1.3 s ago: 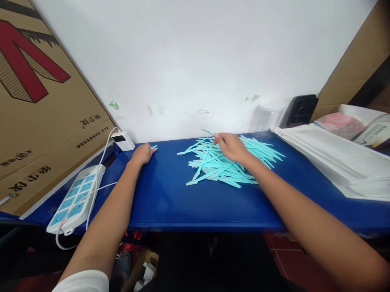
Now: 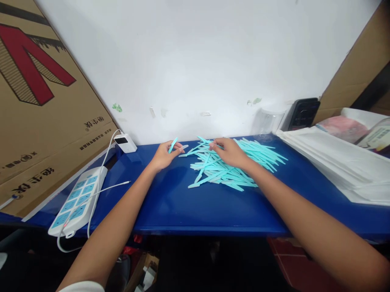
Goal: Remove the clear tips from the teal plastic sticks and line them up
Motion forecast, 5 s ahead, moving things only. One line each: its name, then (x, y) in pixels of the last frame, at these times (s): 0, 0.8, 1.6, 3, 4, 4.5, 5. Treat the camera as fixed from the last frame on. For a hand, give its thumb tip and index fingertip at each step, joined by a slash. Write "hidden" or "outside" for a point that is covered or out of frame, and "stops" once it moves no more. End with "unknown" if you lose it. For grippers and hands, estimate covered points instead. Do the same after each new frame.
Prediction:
teal plastic stick: (172, 146) (173, 152) (174, 152) (181, 155) (177, 155) (194, 149) (187, 149)
teal plastic stick: (211, 144) (208, 151) (208, 150) (210, 155) (222, 144) hidden hidden
clear plastic tip: (185, 147) (189, 149) (190, 150) (196, 154) hidden hidden hidden
clear plastic tip: hidden hidden hidden hidden hidden (199, 153) (204, 142)
left hand: (185, 148)/(183, 149) (189, 147)/(185, 148) (189, 148)/(191, 152) (197, 154)/(196, 157) (182, 157)/(176, 161) (196, 153)/(193, 153) (192, 152)/(190, 149)
right hand: (211, 144)/(211, 151) (204, 152)/(205, 158) (207, 151)/(205, 153) (204, 156)/(203, 159) (218, 141)/(216, 144) (198, 153)/(197, 154) (206, 142)/(207, 141)

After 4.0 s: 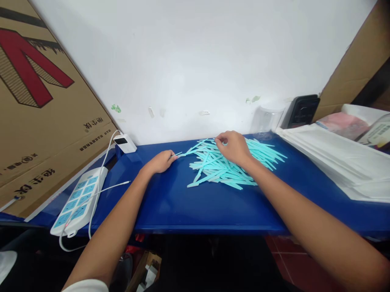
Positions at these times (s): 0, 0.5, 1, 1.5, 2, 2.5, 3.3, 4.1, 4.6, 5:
teal plastic stick: (176, 155) (192, 149) (186, 149) (189, 151) (190, 152) (190, 149) (191, 157) (192, 156) (193, 148) (192, 156)
clear plastic tip: hidden (197, 152) (202, 142) (201, 144) (196, 148) (199, 143) hidden hidden hidden hidden
left hand: (181, 157)/(175, 161) (194, 153)/(192, 153) (190, 152)/(188, 149) (193, 153)/(190, 153) (200, 154)/(198, 157) (193, 153)/(192, 152) (194, 159)/(192, 167) (195, 163)/(196, 158) (190, 151)/(188, 158) (190, 154)/(187, 164)
right hand: (216, 141)/(214, 144) (196, 153)/(196, 153) (204, 142)/(205, 141) (204, 143)/(205, 144) (197, 150)/(199, 150) (203, 145)/(199, 145) (199, 153)/(195, 155) (195, 158)/(190, 162) (202, 144)/(200, 146) (196, 152)/(196, 157)

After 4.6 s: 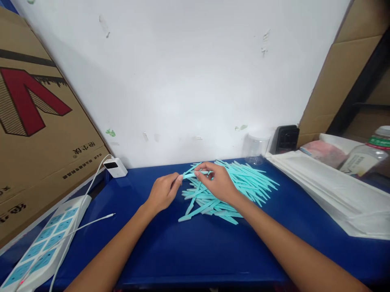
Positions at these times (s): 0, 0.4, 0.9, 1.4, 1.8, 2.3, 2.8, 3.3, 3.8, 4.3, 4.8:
teal plastic stick: (186, 175) (186, 184) (189, 180) hidden hidden hidden hidden hidden hidden hidden hidden
left hand: (184, 179)/(181, 186) (184, 183)/(180, 193) (186, 183)/(188, 185) (182, 178)/(183, 170) (170, 163)/(172, 165) (167, 164)/(169, 165) (168, 164)/(169, 159) (171, 164)/(167, 155) (171, 165)/(167, 154) (177, 170)/(171, 153) (177, 171)/(173, 156)
right hand: (195, 174)/(193, 175) (189, 182)/(189, 186) (195, 176)/(199, 183) (216, 167)/(218, 164) (227, 158)/(229, 161) (231, 158)/(230, 159) (227, 159)/(225, 156) (225, 161)/(226, 150) (223, 162)/(224, 146) (225, 163)/(224, 146) (223, 166)/(226, 149)

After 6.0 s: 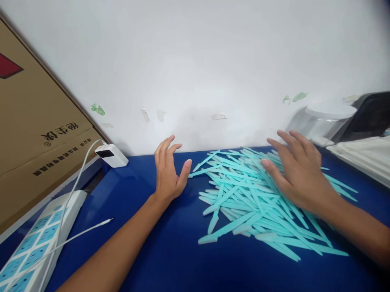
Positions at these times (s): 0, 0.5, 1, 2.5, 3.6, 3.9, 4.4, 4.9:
handful of teal plastic sticks: hidden hidden hidden (275, 169) (276, 169) (274, 166) (276, 161) (273, 160)
left hand: (190, 162)/(184, 147) (188, 160)/(184, 148) (190, 161)/(186, 150) (192, 162)/(191, 153) (194, 162)/(195, 155) (195, 163)/(195, 157) (198, 166)/(199, 163) (204, 171)/(206, 165)
right hand: (266, 162)/(265, 139) (270, 157)/(273, 141) (267, 160)/(268, 146) (259, 168)/(268, 161) (262, 174)/(284, 180) (264, 172)/(278, 175) (272, 164)/(281, 166) (270, 166)/(284, 172)

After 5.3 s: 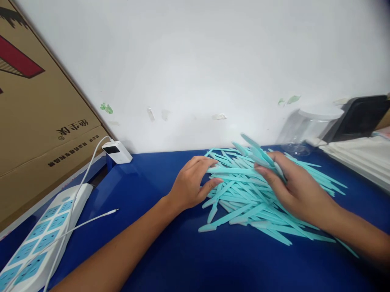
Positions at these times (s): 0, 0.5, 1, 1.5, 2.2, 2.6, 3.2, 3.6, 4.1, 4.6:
handful of teal plastic sticks: (263, 162) (256, 166) (260, 166) (261, 167) (263, 164) (277, 154) (274, 159) (264, 165) (257, 185) (271, 173)
pair of clear plastic tips: hidden hidden (211, 173) (211, 172) (206, 168) (163, 153) (145, 160) (140, 168) stops
pair of teal plastic sticks: hidden hidden hidden hidden hidden hidden hidden hidden (224, 173) (168, 150)
left hand: (221, 181)/(221, 163) (226, 186)/(223, 178) (213, 173)/(212, 178) (214, 174)/(212, 174) (206, 166)/(204, 169) (162, 154)/(158, 156) (146, 158)/(139, 161) (209, 168)/(207, 163) (233, 174)/(230, 196) (169, 155)/(166, 162)
right hand: (259, 169)/(262, 173) (255, 175)/(259, 176) (255, 170)/(261, 166) (253, 172)/(255, 170) (259, 165)/(264, 166) (267, 157)/(273, 160) (265, 160)/(266, 162) (261, 170)/(260, 166) (254, 187)/(254, 188) (268, 175)/(264, 173)

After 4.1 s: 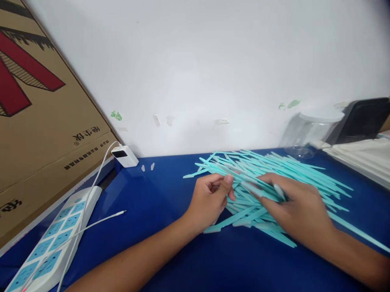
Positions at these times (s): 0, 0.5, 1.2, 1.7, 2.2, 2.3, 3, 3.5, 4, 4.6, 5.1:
handful of teal plastic sticks: (259, 186) (272, 174) (265, 184) (253, 193) (270, 171) (268, 172) (264, 171) (262, 174) (252, 196) (256, 183) (252, 191)
pair of teal plastic sticks: (227, 174) (173, 153) (172, 167) (171, 181) stops
pair of clear plastic tips: hidden hidden hidden (222, 186) (187, 153) (178, 156) (146, 165) (148, 171) stops
pair of teal plastic sticks: hidden hidden hidden hidden hidden hidden hidden (238, 166) (223, 172) (171, 172) (172, 180)
left hand: (235, 175)/(233, 196) (174, 158)/(170, 164) (198, 162)/(195, 159) (222, 184)/(214, 192) (185, 151)/(182, 162) (169, 146)/(166, 155) (150, 159)/(143, 165) (224, 173)/(224, 176) (227, 172)/(227, 184) (172, 171)/(165, 173) (236, 190)/(227, 206)
right hand: (256, 188)/(256, 188) (270, 177)/(266, 174) (261, 187)/(257, 187) (255, 197)/(252, 201) (263, 176)/(257, 180) (264, 174)/(257, 175) (264, 176)/(260, 177) (266, 180)/(261, 181) (261, 200)/(239, 191) (259, 187)/(245, 177) (261, 197)/(240, 173)

